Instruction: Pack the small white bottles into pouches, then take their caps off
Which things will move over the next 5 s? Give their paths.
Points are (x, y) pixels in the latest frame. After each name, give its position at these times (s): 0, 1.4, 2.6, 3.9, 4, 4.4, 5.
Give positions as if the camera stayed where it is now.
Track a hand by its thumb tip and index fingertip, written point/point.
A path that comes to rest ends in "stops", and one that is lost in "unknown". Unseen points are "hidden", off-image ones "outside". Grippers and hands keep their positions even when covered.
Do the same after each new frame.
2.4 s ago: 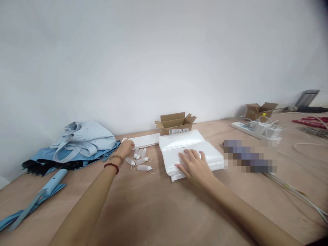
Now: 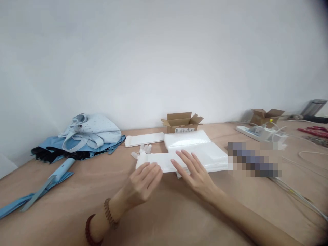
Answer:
white bubble mailer pouch: (167, 162) (189, 178) (190, 176) (190, 178) (190, 178) (191, 181) (190, 183)
left hand: (155, 177)/(164, 173) (163, 177)/(166, 181) (148, 164)/(149, 171) (141, 160)/(142, 157) (147, 167)/(148, 162) (157, 175)/(158, 176) (134, 161)/(138, 152)
right hand: (185, 169)/(173, 162) (177, 192)/(168, 170) (183, 179)/(175, 165) (180, 180)/(175, 166) (180, 181)/(175, 167) (179, 184)/(173, 170) (178, 184)/(172, 170)

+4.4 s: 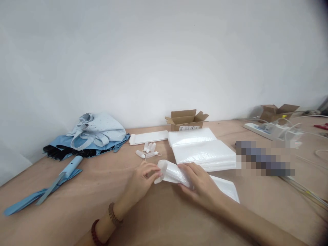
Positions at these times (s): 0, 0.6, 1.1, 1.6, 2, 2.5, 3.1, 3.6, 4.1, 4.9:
white bubble mailer pouch: (196, 180) (195, 182) (195, 180) (194, 180) (193, 184) (194, 189) (190, 187) (190, 189) (192, 191) (198, 191)
small white bottle: (140, 154) (140, 154) (140, 162) (154, 168) hidden hidden hidden hidden hidden hidden
left hand: (161, 174)/(162, 174) (138, 159)/(142, 151) (139, 164)/(144, 158) (157, 170)/(159, 164) (160, 175)/(164, 176) (169, 188)/(173, 192) (160, 180)/(162, 181) (159, 177)/(157, 185) (162, 177)/(160, 185) (157, 194)/(173, 184)
right hand: (183, 182)/(177, 169) (183, 183)/(177, 169) (184, 181)/(177, 168) (183, 182)/(177, 168) (181, 189)/(175, 173) (179, 194)/(172, 178) (179, 195)/(172, 175) (175, 207)/(165, 190) (173, 207)/(165, 196) (178, 201)/(171, 197)

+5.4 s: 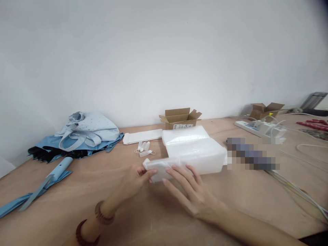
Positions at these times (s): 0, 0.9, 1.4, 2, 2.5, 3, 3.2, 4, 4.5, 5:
white bubble mailer pouch: (186, 166) (184, 131) stops
white bubble mailer pouch: (143, 136) (143, 136) (143, 136) (147, 134) (148, 129) (144, 148) (160, 149) (169, 159) (185, 177) (190, 181)
left hand: (156, 171)/(157, 176) (166, 128)/(166, 129) (159, 130)/(158, 130) (144, 139)/(144, 137) (142, 131)/(140, 132) (136, 153)/(136, 149) (144, 162)/(145, 153) (132, 154)/(127, 146) (154, 170)/(156, 160) (158, 173)/(162, 166)
right hand: (181, 189)/(166, 182) (166, 210)/(162, 195) (168, 208)/(165, 196) (168, 204)/(165, 193) (169, 200)/(167, 190) (169, 188)/(164, 181) (173, 185)/(165, 177) (188, 168)/(179, 159) (175, 189)/(164, 167) (173, 194)/(163, 168)

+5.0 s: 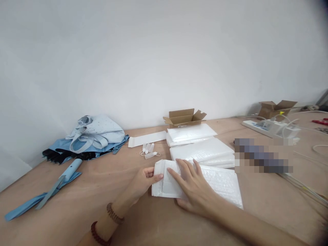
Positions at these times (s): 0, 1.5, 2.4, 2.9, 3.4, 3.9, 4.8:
small white bottle: (148, 148) (148, 148) (148, 148) (148, 148) (144, 152) (151, 168) hidden
left hand: (163, 174)/(167, 167) (148, 162)/(153, 162) (164, 177)/(164, 174) (139, 161)/(144, 154) (137, 158)/(139, 154) (144, 162)/(143, 160) (161, 178)/(164, 181)
right hand: (179, 196)/(168, 169) (186, 179)/(175, 166) (185, 181)/(177, 160) (185, 182)/(176, 163) (183, 182)/(177, 162) (183, 180)/(177, 162) (185, 185)/(175, 167)

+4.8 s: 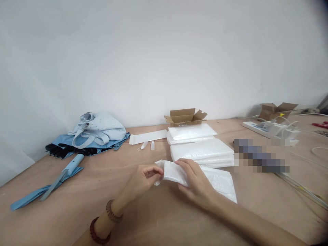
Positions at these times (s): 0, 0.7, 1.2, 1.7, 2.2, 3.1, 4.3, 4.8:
white bubble mailer pouch: (196, 180) (196, 180) (189, 183) (190, 181) (198, 181) (210, 146) (207, 146) (202, 146)
left hand: (162, 175)/(165, 177) (163, 175)/(163, 170) (167, 177)/(168, 176) (160, 164)/(162, 174) (164, 174)/(168, 177) (179, 153)/(179, 156) (140, 144)/(140, 142) (137, 142)/(137, 143)
right hand: (184, 182)/(175, 164) (184, 184)/(173, 167) (180, 192)/(168, 182) (180, 188)/(167, 180) (180, 188)/(171, 181) (191, 165)/(183, 156) (190, 153)/(189, 143) unknown

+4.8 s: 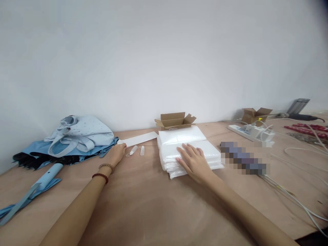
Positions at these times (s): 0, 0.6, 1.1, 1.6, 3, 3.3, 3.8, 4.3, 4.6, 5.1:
white bubble mailer pouch: (137, 139) (146, 141) (172, 159) (185, 189) (175, 191) (175, 192) (176, 189) stops
small white bottle: (133, 150) (133, 150) (133, 150) (133, 150) (133, 150) (132, 153) (131, 161) hidden hidden hidden
left hand: (126, 147)/(126, 148) (127, 162)/(129, 156) (141, 167)/(140, 156) (157, 182)/(160, 179) (131, 163)/(133, 156) (128, 164)/(131, 162) (122, 160)/(122, 161) (146, 180)/(149, 178) (132, 169)/(137, 169) (144, 149)/(140, 147)

